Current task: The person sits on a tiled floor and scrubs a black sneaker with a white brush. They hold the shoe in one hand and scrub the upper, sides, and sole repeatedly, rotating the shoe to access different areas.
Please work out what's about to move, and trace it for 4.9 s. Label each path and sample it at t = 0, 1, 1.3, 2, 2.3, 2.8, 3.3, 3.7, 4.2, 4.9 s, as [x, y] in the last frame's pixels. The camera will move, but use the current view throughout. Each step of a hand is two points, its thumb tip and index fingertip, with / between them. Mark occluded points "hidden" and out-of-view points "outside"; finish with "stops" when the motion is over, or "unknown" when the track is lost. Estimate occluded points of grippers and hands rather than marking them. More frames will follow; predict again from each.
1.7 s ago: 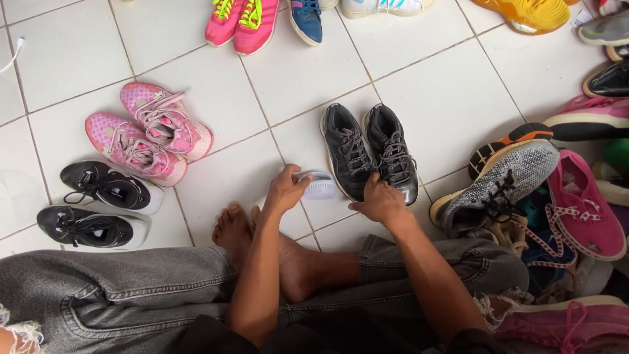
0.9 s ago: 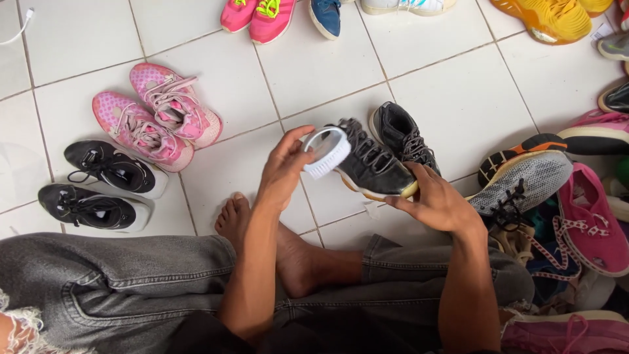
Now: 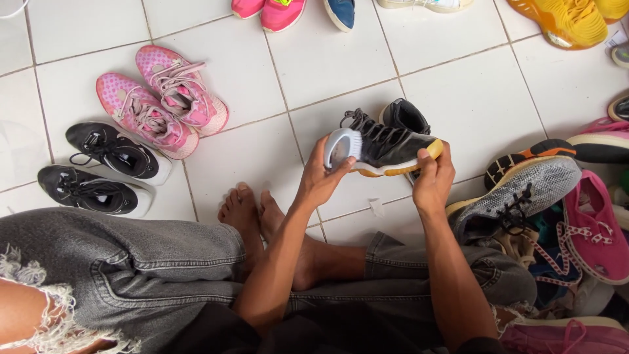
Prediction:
white scrub brush: [343, 148] [367, 157] [345, 147] [336, 154] [338, 151] [383, 168] [385, 158] [367, 151] [391, 166] [386, 166]
black sneaker with white and yellow sole: [388, 146] [393, 146] [388, 145] [388, 141] [385, 144] [370, 142] [357, 149] [387, 163] [352, 157] [406, 173]
left hand: [355, 159]/[336, 134] [376, 172]/[362, 136] [352, 158]/[333, 133] [339, 159]/[325, 139] [345, 159]/[333, 135] [392, 186]/[384, 146] [391, 172]/[382, 138] [377, 160]/[358, 130] [402, 186]/[392, 145] [396, 181]/[391, 150]
right hand: [426, 153]/[424, 147] [423, 154]/[425, 142] [422, 155]/[424, 144] [429, 148]/[428, 145] [418, 154]/[422, 144] [420, 149]/[422, 141] [439, 147]/[410, 141] [432, 148]/[406, 138] [424, 153]/[399, 141] [443, 157]/[438, 140]

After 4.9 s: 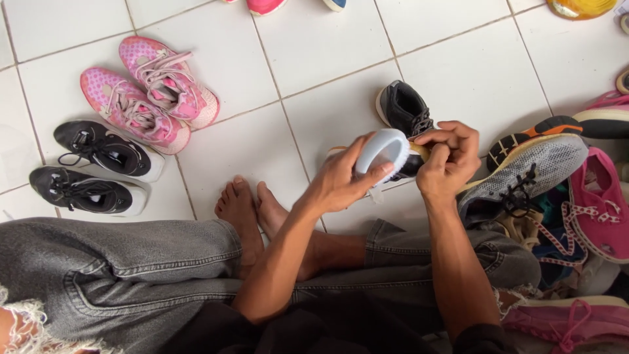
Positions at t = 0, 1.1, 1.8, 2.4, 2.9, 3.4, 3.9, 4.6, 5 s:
white scrub brush: [383, 154] [359, 208] [324, 208] [287, 148] [330, 142] [342, 144] [384, 156] [383, 153] [381, 151]
black sneaker with white and yellow sole: [405, 160] [386, 134] [392, 136] [381, 148] [366, 159] [370, 155] [340, 146] [339, 145] [337, 141]
left hand: [394, 170]/[388, 137] [380, 190]/[364, 194] [346, 202]/[344, 199] [277, 113]/[269, 123] [344, 139]/[318, 118] [343, 136]/[332, 120] [404, 170]/[392, 129] [401, 171]/[397, 127] [400, 165]/[393, 122]
right hand: [443, 142]/[438, 125] [423, 124]/[422, 130] [441, 115]/[432, 134] [418, 130]/[415, 142] [392, 149]/[392, 144] [389, 145]/[390, 144] [409, 137]/[397, 152] [412, 143]/[404, 163] [416, 141]/[403, 160]

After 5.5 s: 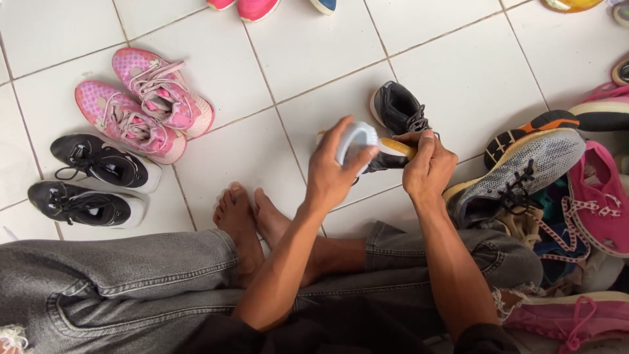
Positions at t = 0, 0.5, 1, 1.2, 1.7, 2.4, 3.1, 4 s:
white scrub brush: [358, 146] [382, 156] [344, 141] [366, 150] [350, 143] [347, 146] [353, 152] [360, 150]
black sneaker with white and yellow sole: [385, 154] [336, 147] [380, 152] [385, 151] [347, 138] [355, 123] [343, 128] [368, 118]
left hand: [375, 150]/[350, 116] [403, 176]/[391, 127] [361, 145]/[338, 115] [389, 165]/[371, 121] [369, 153]/[347, 118] [364, 159]/[349, 124] [365, 165]/[357, 127] [370, 162]/[362, 128]
right hand: [430, 134]/[397, 136] [429, 129]/[402, 142] [427, 126]/[409, 147] [421, 125]/[408, 153] [384, 137]/[379, 153] [394, 132]/[386, 144] [378, 132]/[362, 151] [398, 134]/[377, 145]

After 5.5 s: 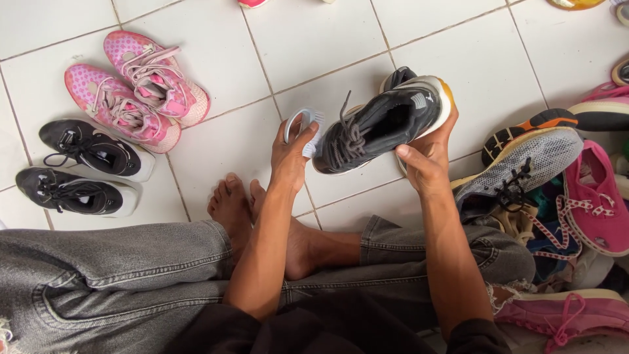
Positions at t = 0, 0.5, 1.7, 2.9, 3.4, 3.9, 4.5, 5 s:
white scrub brush: [305, 133] [305, 124] [312, 129] [338, 134] [335, 138] [373, 145] [358, 136] [373, 147]
black sneaker with white and yellow sole: [383, 125] [379, 121] [369, 134] [382, 142] [379, 143] [366, 134] [383, 142] [360, 128]
left hand: [320, 124]/[304, 112] [306, 116]/[294, 107] [332, 132]/[301, 117] [355, 135]/[335, 121] [352, 139]/[335, 124] [389, 164]/[375, 121] [375, 152]/[358, 112] [389, 167]/[374, 120]
right hand: [397, 145]/[448, 91] [402, 123]/[426, 113] [393, 127]/[395, 119] [395, 140]/[401, 124] [396, 138]/[400, 124] [397, 137]/[400, 121] [385, 140]/[387, 120] [408, 118]/[401, 118]

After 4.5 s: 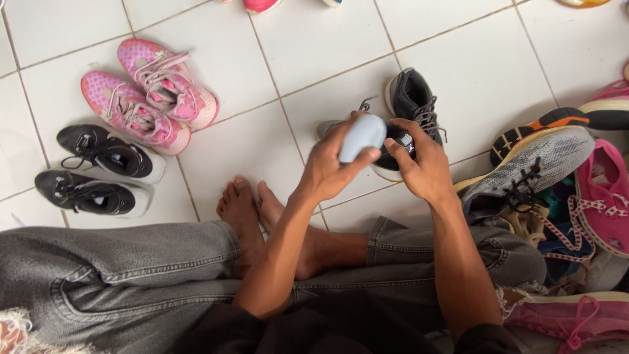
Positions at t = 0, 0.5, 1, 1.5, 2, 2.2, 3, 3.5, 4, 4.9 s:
white scrub brush: [362, 138] [377, 149] [351, 132] [352, 137] [384, 155] [352, 137] [347, 135] [386, 157] [384, 151] [325, 133]
black sneaker with white and yellow sole: [386, 144] [364, 130] [382, 132] [380, 133] [363, 122] [377, 131] [372, 129] [358, 121] [358, 117] [397, 130]
left hand: [378, 154]/[361, 114] [392, 169]/[377, 122] [361, 145]/[339, 117] [369, 151]/[349, 126] [398, 175]/[384, 127] [364, 147]/[338, 116] [363, 145]/[334, 113] [399, 177]/[384, 129] [397, 168]/[384, 121] [322, 134]/[330, 109]
right hand: [388, 142]/[391, 122] [411, 120]/[404, 120] [420, 113]/[405, 117] [419, 113]/[407, 117] [413, 116]/[399, 112] [409, 120]/[397, 112] [407, 127]/[386, 115] [406, 135]/[387, 122] [411, 131]/[389, 119] [402, 148]/[373, 129]

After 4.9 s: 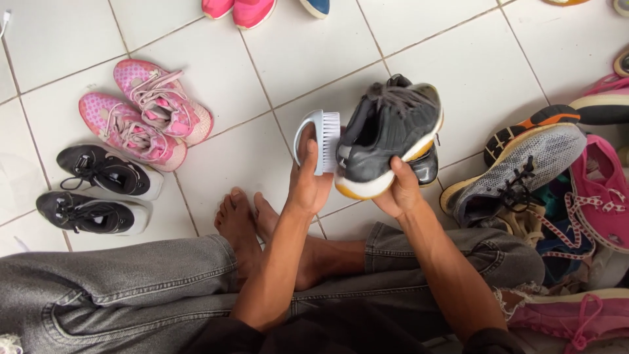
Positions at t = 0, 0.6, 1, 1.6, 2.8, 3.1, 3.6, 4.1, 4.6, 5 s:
white scrub brush: [317, 142] [335, 136] [332, 138] [341, 142] [347, 145] [331, 138] [358, 152] [330, 136] [340, 145] [347, 147]
black sneaker with white and yellow sole: [389, 136] [414, 124] [428, 119] [441, 120] [447, 134] [444, 134] [447, 133] [454, 139] [445, 129] [446, 125]
left hand: [315, 144]/[321, 118] [341, 145]/[324, 117] [349, 150]/[318, 116] [363, 153]/[326, 118] [371, 160]/[336, 119] [352, 146]/[316, 116] [380, 169]/[351, 121] [351, 147]/[317, 109] [363, 159]/[330, 117] [370, 159]/[339, 121]
right hand: [395, 153]/[365, 135] [407, 138]/[385, 122] [400, 142]/[389, 134] [394, 140]/[398, 126] [365, 173]/[369, 148] [363, 171]/[367, 149] [367, 171]/[378, 141] [370, 171]/[381, 139] [370, 175]/[380, 146] [379, 167]/[387, 137]

